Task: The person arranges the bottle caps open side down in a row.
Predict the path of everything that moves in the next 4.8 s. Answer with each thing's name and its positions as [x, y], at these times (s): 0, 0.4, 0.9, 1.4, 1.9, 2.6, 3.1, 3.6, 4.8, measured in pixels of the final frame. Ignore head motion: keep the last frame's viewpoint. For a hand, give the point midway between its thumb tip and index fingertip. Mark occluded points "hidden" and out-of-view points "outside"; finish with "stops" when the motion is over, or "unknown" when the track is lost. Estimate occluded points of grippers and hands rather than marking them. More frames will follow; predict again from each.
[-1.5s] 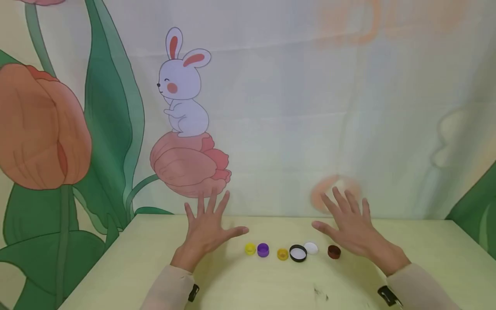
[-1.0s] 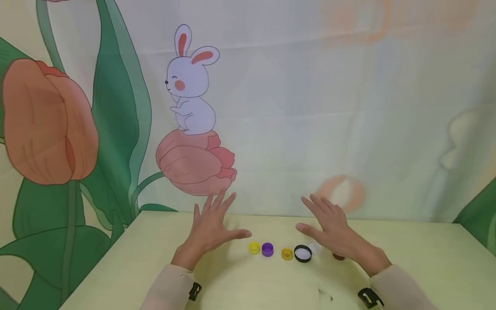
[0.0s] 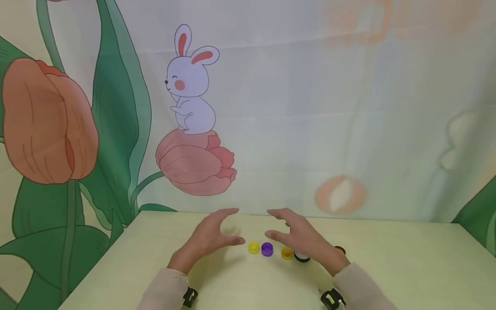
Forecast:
light yellow bottle cap: [254, 248] [254, 248] [254, 248] [254, 246] [254, 247] [254, 245] [254, 236] stops
left hand: [242, 218] [244, 221] [247, 227] [250, 238] [250, 242] [251, 240] [251, 232] stops
right hand: [265, 217] [254, 224] [253, 228] [254, 238] [256, 241] [255, 240] [254, 231] stops

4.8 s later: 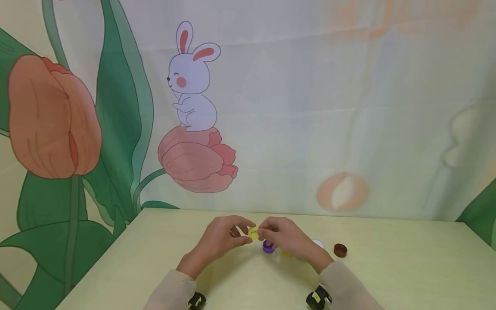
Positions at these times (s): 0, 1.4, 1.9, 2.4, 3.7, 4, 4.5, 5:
light yellow bottle cap: [253, 233] [245, 258] [241, 263] [239, 266] stops
left hand: [253, 227] [243, 253] [239, 257] [237, 258] [258, 230] [260, 233] [262, 239] [264, 240]
right hand: [257, 226] [249, 253] [247, 257] [245, 259] [265, 230] [267, 235] [268, 240] [267, 241]

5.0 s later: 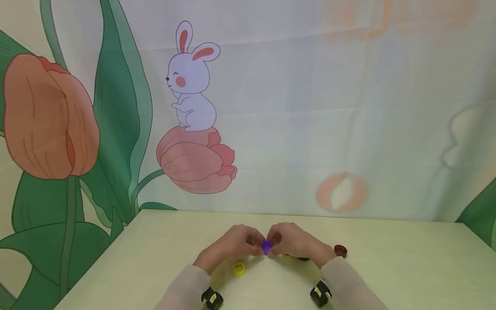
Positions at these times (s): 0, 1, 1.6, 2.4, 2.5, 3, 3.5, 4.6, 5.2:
purple bottle cap: [267, 246] [263, 234] [261, 231] [263, 230] [262, 230] [262, 232] [262, 232] [262, 256] [260, 263]
left hand: [263, 242] [261, 229] [259, 228] [259, 224] [259, 225] [260, 228] [261, 229] [259, 252] [256, 257]
right hand: [267, 242] [263, 229] [263, 228] [265, 226] [265, 227] [263, 226] [263, 229] [263, 251] [262, 257]

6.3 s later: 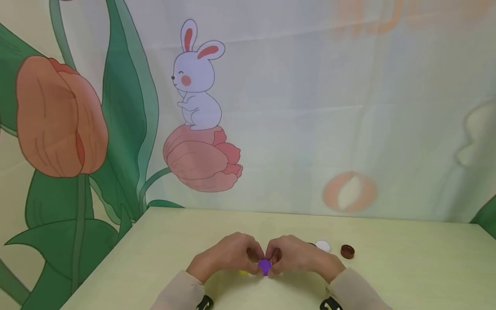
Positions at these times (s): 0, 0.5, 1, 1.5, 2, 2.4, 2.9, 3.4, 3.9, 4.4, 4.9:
golden yellow bottle cap: [293, 252] [293, 252] [293, 252] [293, 252] [293, 252] [292, 250] [293, 248] [291, 240] [292, 234] stops
left hand: [261, 258] [269, 242] [280, 235] [287, 239] [285, 241] [285, 243] [286, 242] [286, 232] stops
right hand: [267, 260] [273, 242] [283, 233] [291, 237] [291, 241] [289, 244] [290, 243] [288, 235] [289, 232] stops

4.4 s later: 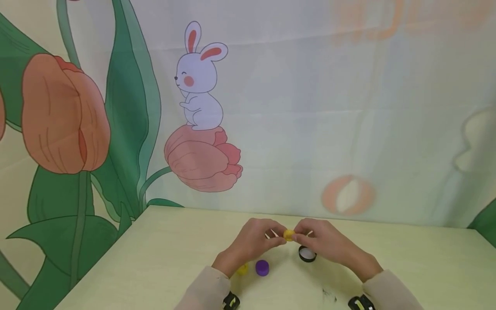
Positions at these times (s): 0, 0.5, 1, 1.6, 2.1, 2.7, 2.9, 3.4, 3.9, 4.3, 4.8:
golden yellow bottle cap: [289, 235] [289, 235] [288, 237] [288, 239] [291, 254] [288, 261] [286, 264] [283, 266] [282, 268] stops
left hand: [284, 232] [284, 229] [285, 232] [284, 234] [287, 250] [284, 257] [282, 258] [278, 260] [277, 261] [277, 261] [288, 245]
right hand: [288, 231] [289, 231] [287, 231] [287, 235] [291, 247] [288, 255] [285, 258] [283, 261] [281, 263] [282, 259] [291, 243]

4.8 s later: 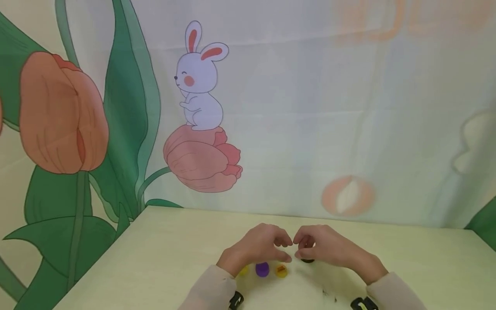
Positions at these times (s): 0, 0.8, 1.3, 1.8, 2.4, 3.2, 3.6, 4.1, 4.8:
large black bottle cap: [307, 257] [307, 257] [307, 257] [305, 252] [304, 255] [302, 239] [299, 233] stops
left hand: [287, 246] [292, 236] [297, 238] [298, 245] [297, 248] [295, 232] [294, 229] stops
right hand: [291, 243] [301, 238] [304, 241] [304, 247] [303, 250] [301, 235] [300, 229] stops

